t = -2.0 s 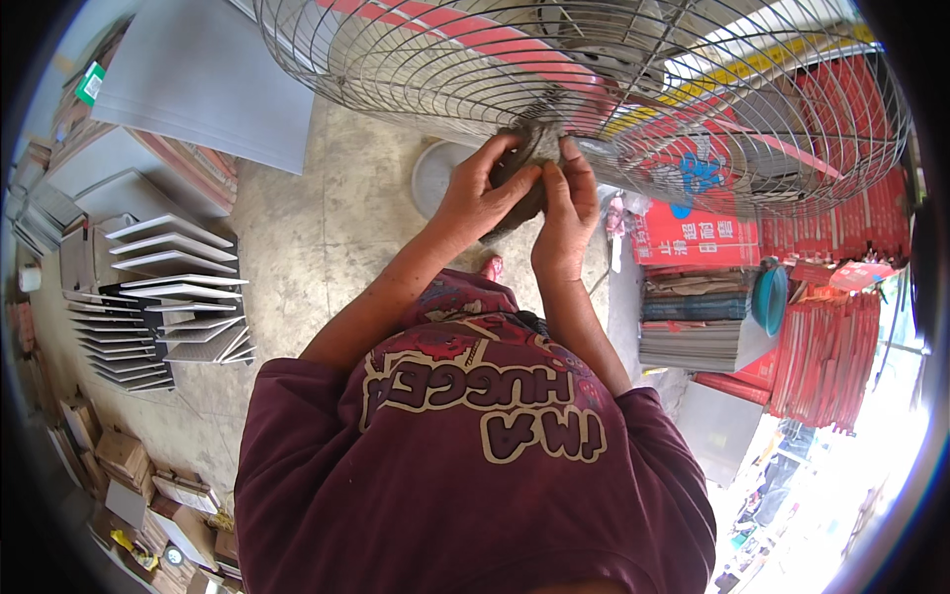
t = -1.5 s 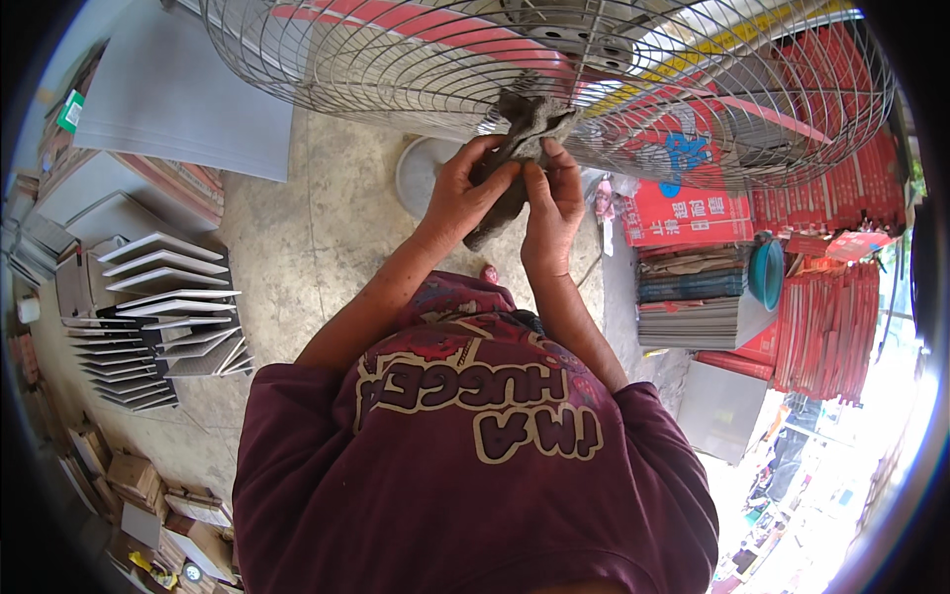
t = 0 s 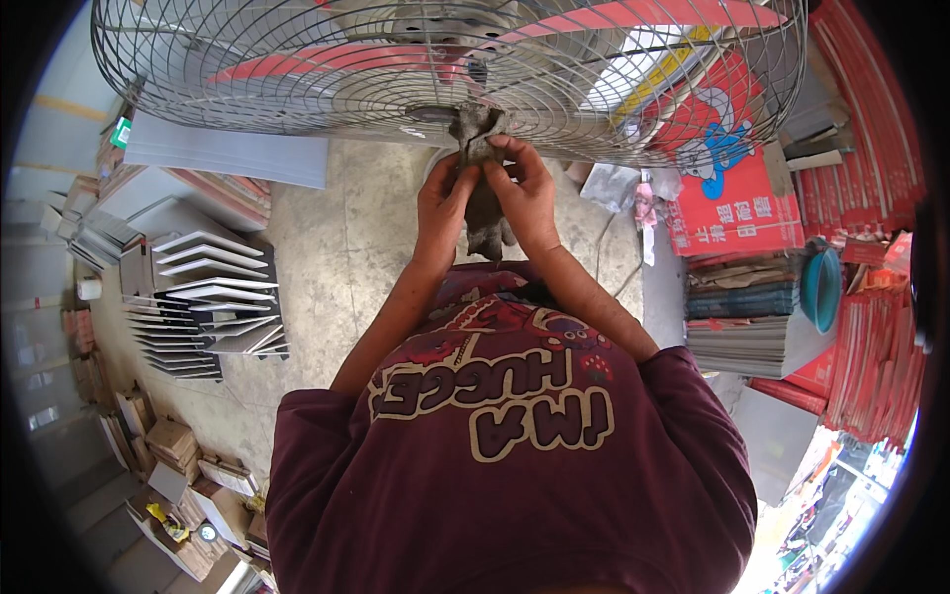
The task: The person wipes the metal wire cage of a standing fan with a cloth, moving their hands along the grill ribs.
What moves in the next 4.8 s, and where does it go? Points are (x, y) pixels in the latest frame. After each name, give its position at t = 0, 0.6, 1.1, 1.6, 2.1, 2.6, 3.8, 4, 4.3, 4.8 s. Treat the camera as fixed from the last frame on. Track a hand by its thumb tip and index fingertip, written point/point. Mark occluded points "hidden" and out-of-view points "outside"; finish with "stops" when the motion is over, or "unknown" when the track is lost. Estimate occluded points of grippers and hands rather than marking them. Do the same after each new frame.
dirty gray cloth glove rag: (479, 166) (492, 179) (500, 153) (504, 174) (498, 185) (503, 146) (533, 157) (541, 148) (540, 179) (539, 190)
left hand: (472, 170)/(472, 155) (482, 172)/(480, 161) (486, 168)/(487, 151) (489, 167)/(489, 163) (482, 179)/(485, 179) (489, 165)/(497, 161) (528, 166)/(525, 152) (528, 166)/(528, 150) (530, 166)/(533, 164) (532, 182)/(532, 187)
right hand: (489, 165)/(493, 143) (500, 168)/(503, 148) (512, 169)/(513, 142) (513, 164)/(517, 152) (505, 176)/(509, 161) (520, 174)/(526, 147) (546, 170)/(557, 144) (554, 173)/(569, 149) (550, 170)/(555, 154) (549, 182)/(546, 175)

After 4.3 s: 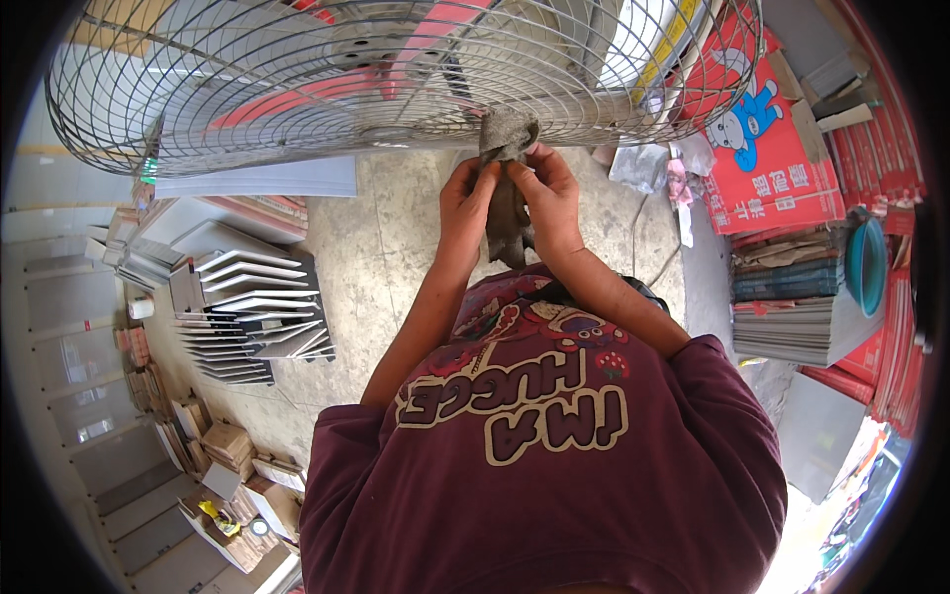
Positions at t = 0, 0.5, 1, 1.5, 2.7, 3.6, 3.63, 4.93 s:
dirty gray cloth glove rag: (506, 175) (515, 185) (494, 152) (521, 173) (549, 150) (555, 180) (557, 177) (577, 185)
left hand: (492, 164)/(499, 161) (503, 179)/(509, 183) (491, 179)/(491, 158) (505, 175)/(510, 164) (533, 158)/(540, 142) (544, 173)/(551, 173) (546, 171)/(553, 169) (569, 180)/(573, 173)
right hand: (513, 165)/(520, 147) (523, 176)/(525, 169) (511, 179)/(521, 151) (529, 165)/(534, 152) (554, 152)/(569, 134) (569, 162)/(569, 154) (570, 160)/(572, 150) (593, 161)/(591, 157)

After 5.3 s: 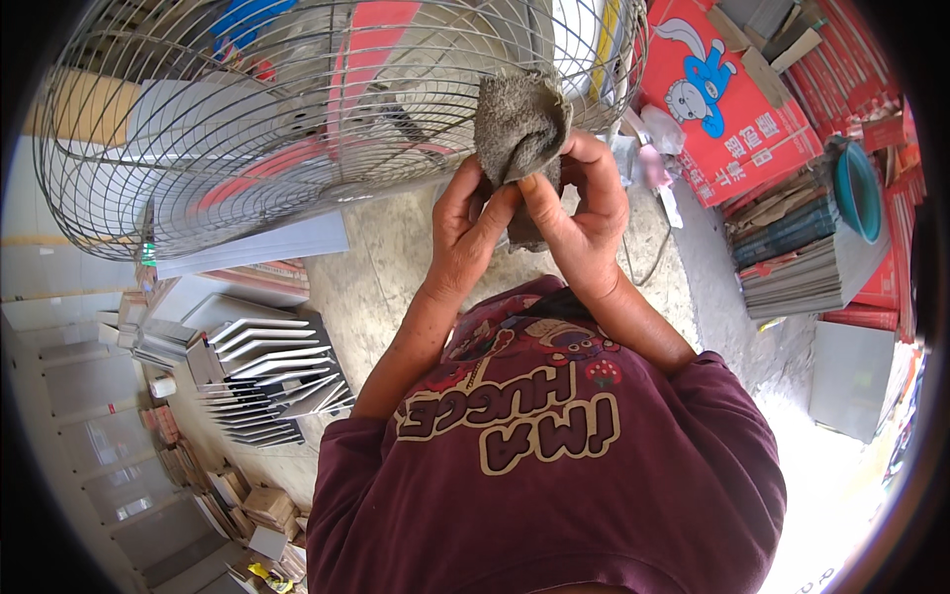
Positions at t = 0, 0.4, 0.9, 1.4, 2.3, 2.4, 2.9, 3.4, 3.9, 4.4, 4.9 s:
dirty gray cloth glove rag: (521, 148) (544, 167) (548, 194) (561, 143) (574, 180) (573, 188) (583, 143) (599, 148) (605, 160) (642, 132) (640, 124)
left hand: (514, 187)/(511, 151) (531, 174)/(530, 157) (542, 192)/(542, 180) (555, 181)/(544, 138) (570, 194)/(560, 163) (570, 195)/(561, 168) (581, 193)/(566, 141) (598, 216)/(576, 151) (587, 232)/(576, 177) (589, 244)/(581, 186) (581, 249)/(577, 199)
right hand: (525, 173)/(548, 141) (547, 155)/(556, 153) (557, 170)/(555, 173) (572, 151)/(597, 131) (584, 158)/(583, 159) (583, 162)/(581, 163) (584, 157)/(608, 132) (609, 141)/(614, 130) (616, 151)/(626, 144) (651, 113)/(659, 94) (655, 106)/(657, 92)

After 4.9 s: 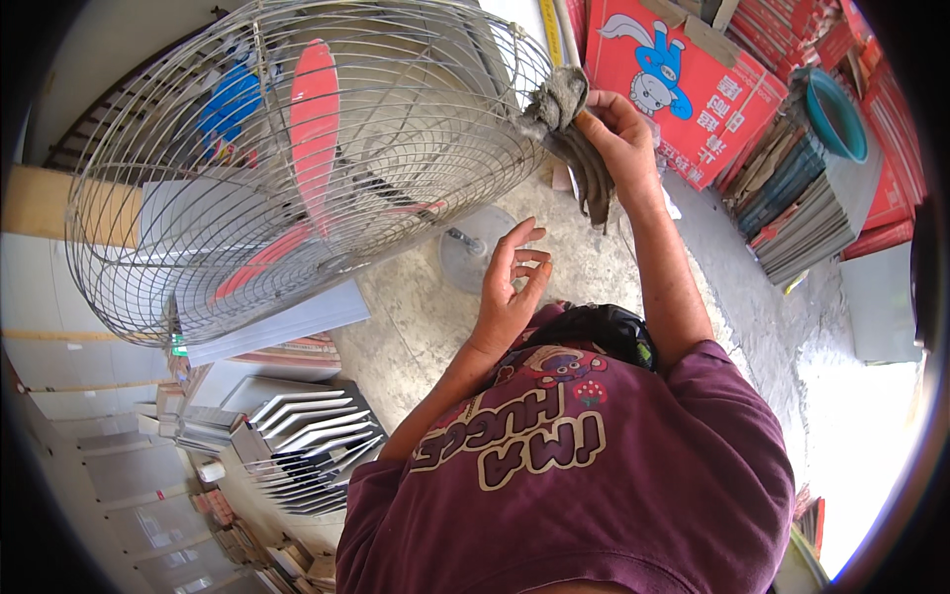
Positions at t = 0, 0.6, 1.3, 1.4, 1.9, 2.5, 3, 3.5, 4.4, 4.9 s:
dirty gray cloth glove rag: (573, 137) (591, 144) (575, 79) (572, 89) (589, 118) (586, 107) (588, 116) (592, 132) (582, 121) (595, 134)
right hand: (580, 115)/(581, 101) (598, 132)/(602, 120) (591, 43)/(587, 25) (580, 56)/(577, 43) (593, 93)/(592, 81) (596, 73)/(588, 55) (588, 87)/(583, 74) (601, 113)/(600, 97) (587, 93)/(585, 81) (604, 106)/(603, 94)

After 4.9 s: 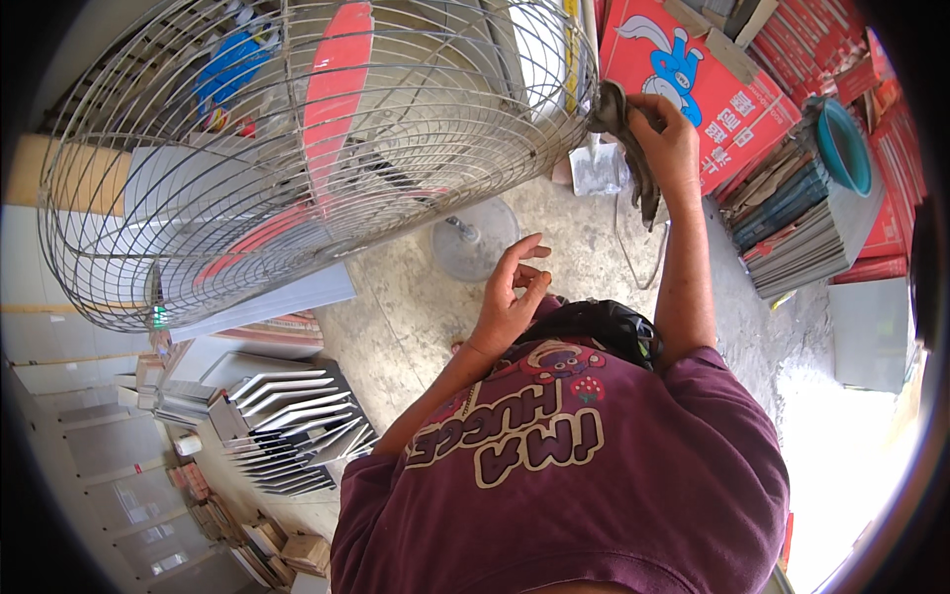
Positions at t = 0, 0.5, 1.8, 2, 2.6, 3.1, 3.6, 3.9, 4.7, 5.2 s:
dirty gray cloth glove rag: (623, 140) (631, 113) (621, 154) (625, 139) (613, 144) (609, 173) (617, 143) (586, 151) (582, 181) (556, 162)
right hand: (637, 113)/(637, 100) (658, 74)/(653, 53) (624, 120)/(623, 106) (638, 103)/(635, 84) (618, 122)/(618, 109) (613, 148)/(614, 136) (628, 113)/(630, 89) (597, 133)/(604, 115) (588, 151)/(592, 138) (570, 148)/(580, 129)

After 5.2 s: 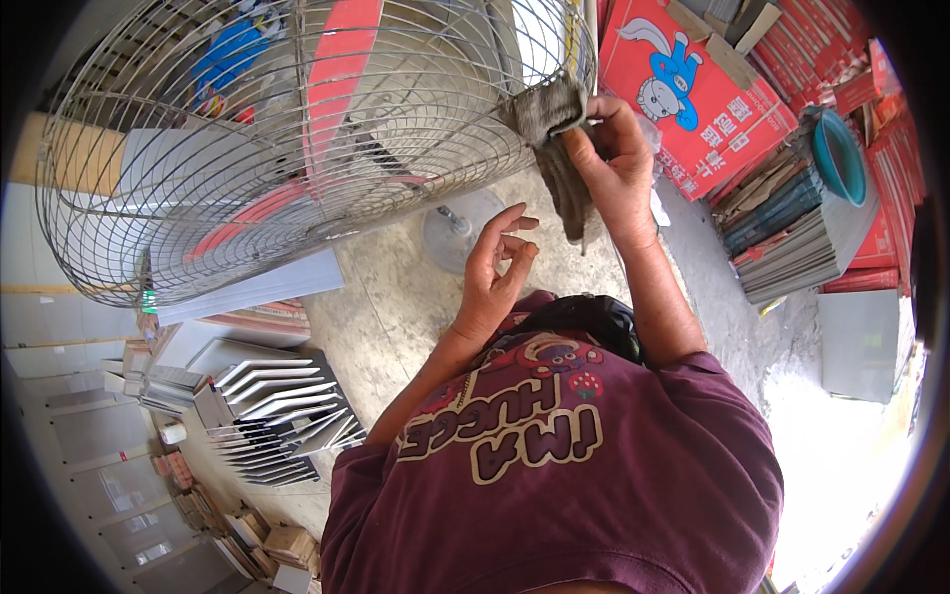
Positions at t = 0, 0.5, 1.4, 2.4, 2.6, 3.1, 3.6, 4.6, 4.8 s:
dirty gray cloth glove rag: (552, 146) (551, 193) (536, 167) (502, 166) (477, 165) (511, 193) (510, 210) (487, 204) (492, 211)
left hand: (534, 247)/(523, 208) (536, 230)/(526, 202) (531, 185)/(530, 163) (508, 189)/(509, 169) (490, 195)/(485, 166) (494, 183)/(508, 175) (489, 197)/(505, 190) (467, 191)/(476, 180) (474, 198)/(489, 190)
right hand: (566, 132)/(577, 114) (560, 176)/(567, 161) (549, 157)/(556, 138) (522, 170)/(530, 145) (505, 179)/(510, 147) (515, 178)/(520, 162) (512, 191)/(518, 175) (493, 195)/(496, 172) (498, 200)/(500, 179)

